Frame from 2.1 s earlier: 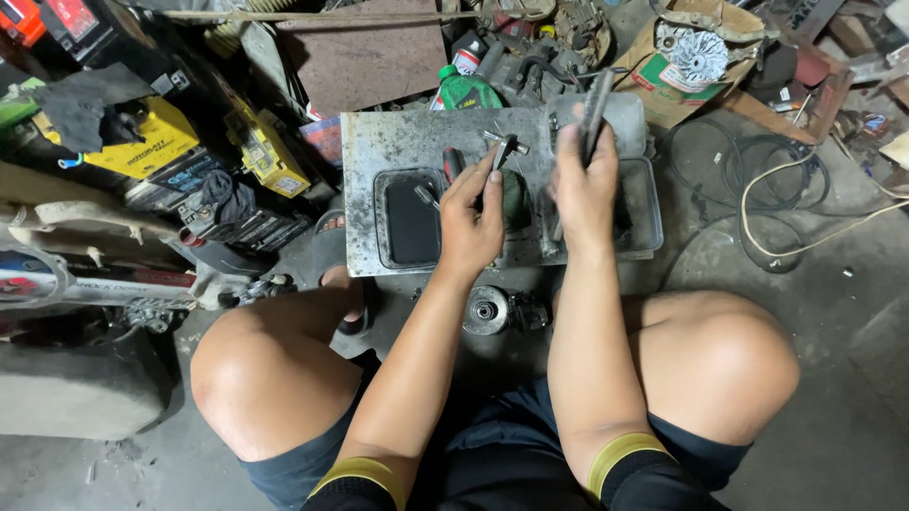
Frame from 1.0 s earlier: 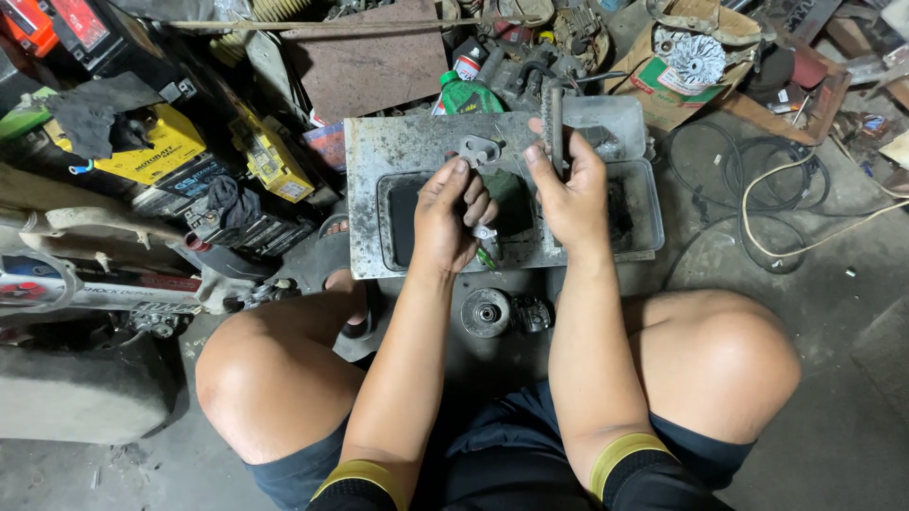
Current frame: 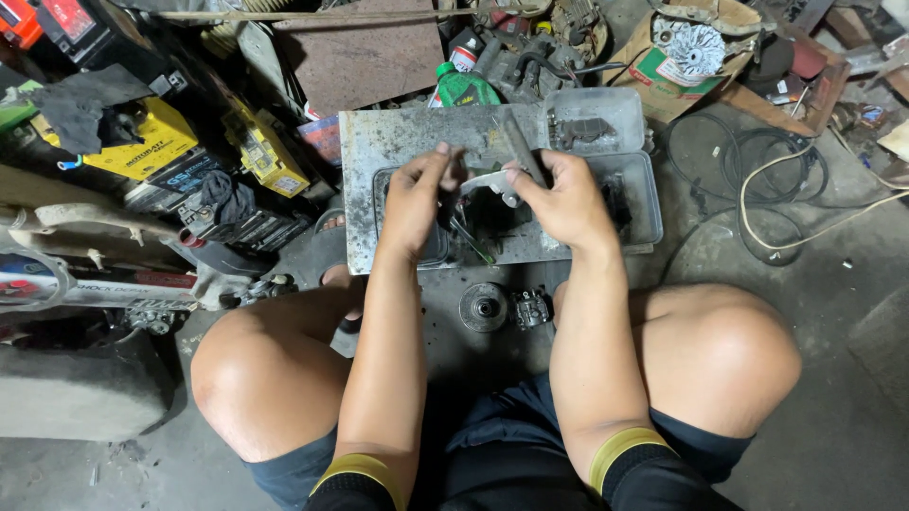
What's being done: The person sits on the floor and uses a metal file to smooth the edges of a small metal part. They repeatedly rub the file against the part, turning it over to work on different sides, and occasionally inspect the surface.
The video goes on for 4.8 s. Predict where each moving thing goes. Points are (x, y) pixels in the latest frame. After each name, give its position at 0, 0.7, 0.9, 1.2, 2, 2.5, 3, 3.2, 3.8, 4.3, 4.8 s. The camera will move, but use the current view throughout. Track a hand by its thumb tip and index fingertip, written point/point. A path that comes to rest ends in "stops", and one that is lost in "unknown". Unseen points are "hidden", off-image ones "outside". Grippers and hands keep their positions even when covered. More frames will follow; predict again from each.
flat dark metal file: (527, 162) (528, 166) (528, 134) (515, 161) (517, 160) (517, 155) (510, 160) (512, 158) (512, 148) (511, 167) (523, 157)
small curved metal lever plate: (480, 187) (476, 126) (473, 126) (481, 119) (487, 121) (491, 123) (485, 122) (486, 124) (488, 135) (470, 122) (486, 127)
left hand: (445, 143)/(458, 172) (492, 165)/(484, 152) (483, 163)/(477, 149) (481, 166)/(481, 161) (492, 173)/(489, 169) (493, 178)/(491, 176) (487, 173)/(485, 167) (494, 178)/(492, 172) (502, 180)/(500, 176) (469, 163)/(476, 164) (486, 178)/(490, 177)
right hand: (510, 169)/(513, 179) (498, 158)/(501, 149) (503, 147)/(507, 133) (496, 156)/(500, 132) (499, 156)/(508, 135) (504, 150)/(512, 131) (497, 155)/(503, 139) (500, 154)/(508, 139) (506, 142)/(518, 120) (492, 167)/(499, 147) (508, 157)/(519, 139)

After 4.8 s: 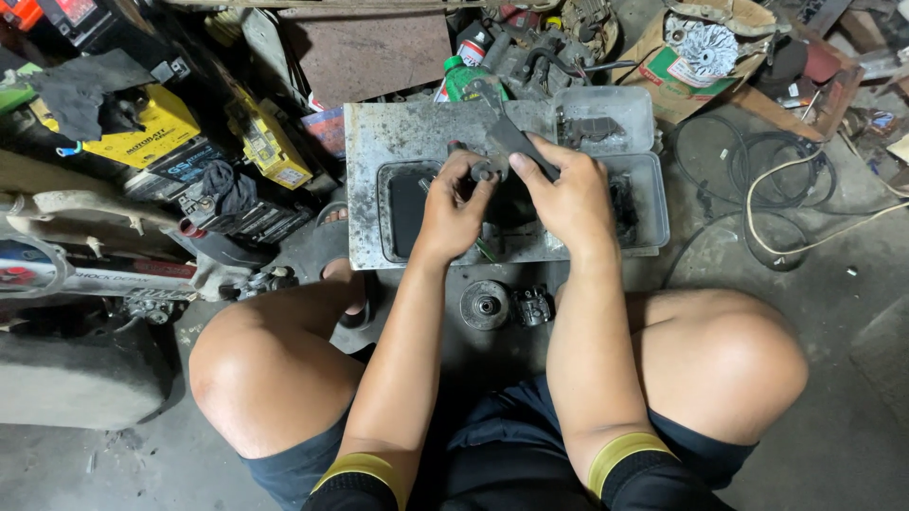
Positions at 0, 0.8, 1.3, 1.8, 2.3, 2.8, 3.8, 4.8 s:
flat dark metal file: (531, 155) (555, 141) (526, 155) (520, 161) (524, 154) (513, 164) (521, 182) (509, 159)
small curved metal lever plate: (494, 124) (523, 157) (505, 153) (493, 177) (496, 174) (486, 192) (488, 201) (491, 186)
left hand: (493, 174)/(497, 174) (519, 199)/(518, 196) (510, 189)/(504, 196) (494, 178)/(499, 200) (502, 180)/(506, 204) (484, 179)/(502, 185) (490, 179)/(500, 189) (495, 195)/(482, 201)
right hand: (516, 154)/(527, 136) (528, 140)/(533, 147) (494, 155)/(501, 167) (512, 161)/(506, 128) (514, 153)/(518, 111) (499, 167)/(498, 131) (500, 189)/(497, 155) (499, 166)/(505, 137)

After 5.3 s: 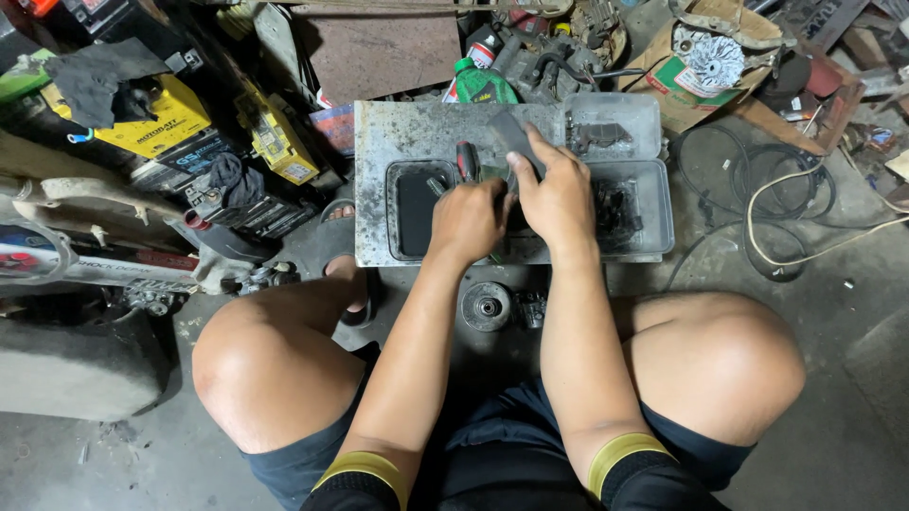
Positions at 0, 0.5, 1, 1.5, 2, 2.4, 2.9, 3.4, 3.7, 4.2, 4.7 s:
flat dark metal file: (524, 150) (540, 139) (507, 169) (502, 190) (498, 210) stops
small curved metal lever plate: (507, 182) (509, 165) (476, 135) (468, 125) (470, 116) (486, 120) (481, 129) (491, 137) (491, 138) (506, 134) (511, 131)
left hand: (507, 202)/(499, 202) (510, 195)/(501, 197) (481, 155)/(499, 169) (453, 129)/(484, 144) (448, 118)/(470, 140) (435, 118)/(490, 148) (434, 123)/(490, 151) (468, 136)/(504, 156) (475, 149)/(502, 161) (501, 145)/(504, 158) (516, 158)/(512, 155)
right hand: (517, 154)/(525, 123) (536, 142)/(547, 121) (494, 180)/(499, 165) (493, 189)/(508, 161) (529, 115)/(522, 107) (538, 86)/(518, 66) (507, 100)/(508, 75) (522, 100)/(524, 80) (519, 98)/(516, 80) (504, 113)/(519, 93) (516, 116)/(516, 84)

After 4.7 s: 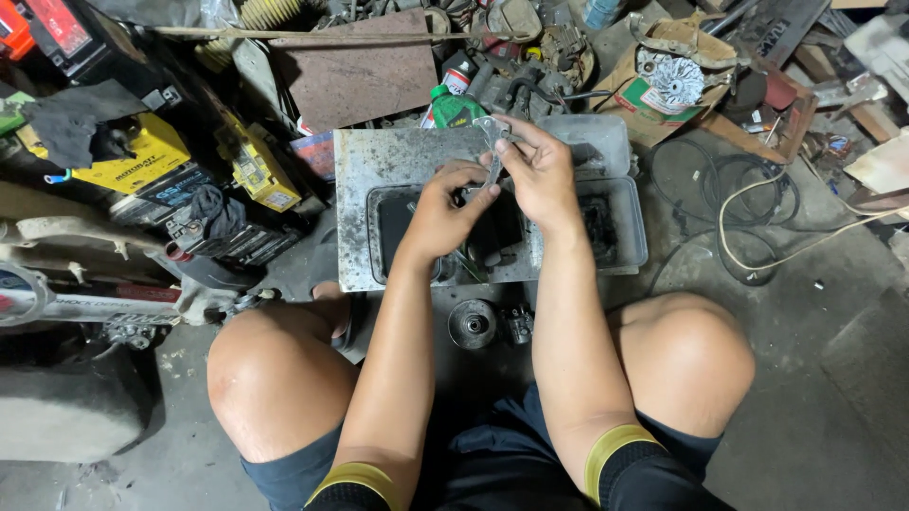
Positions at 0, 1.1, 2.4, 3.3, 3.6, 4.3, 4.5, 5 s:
flat dark metal file: (484, 236) (484, 236) (484, 236) (488, 214) (506, 135) (454, 160) (457, 143) (454, 161)
small curved metal lever plate: (491, 159) (492, 165) (473, 161) (432, 156) (421, 148) (432, 158) stops
left hand: (497, 186)/(493, 182) (476, 174)/(469, 165) (474, 169)/(470, 160) (417, 161)/(441, 173) (411, 158)/(437, 161) (420, 166)/(442, 180) (431, 162)/(453, 179) (420, 164)/(440, 179)
right hand: (495, 145)/(493, 114) (475, 171)/(498, 149) (502, 159)/(493, 156) (491, 218)/(502, 200) (517, 154)/(510, 152) (479, 170)/(470, 170) (477, 162)/(467, 159) (477, 173)/(468, 177)

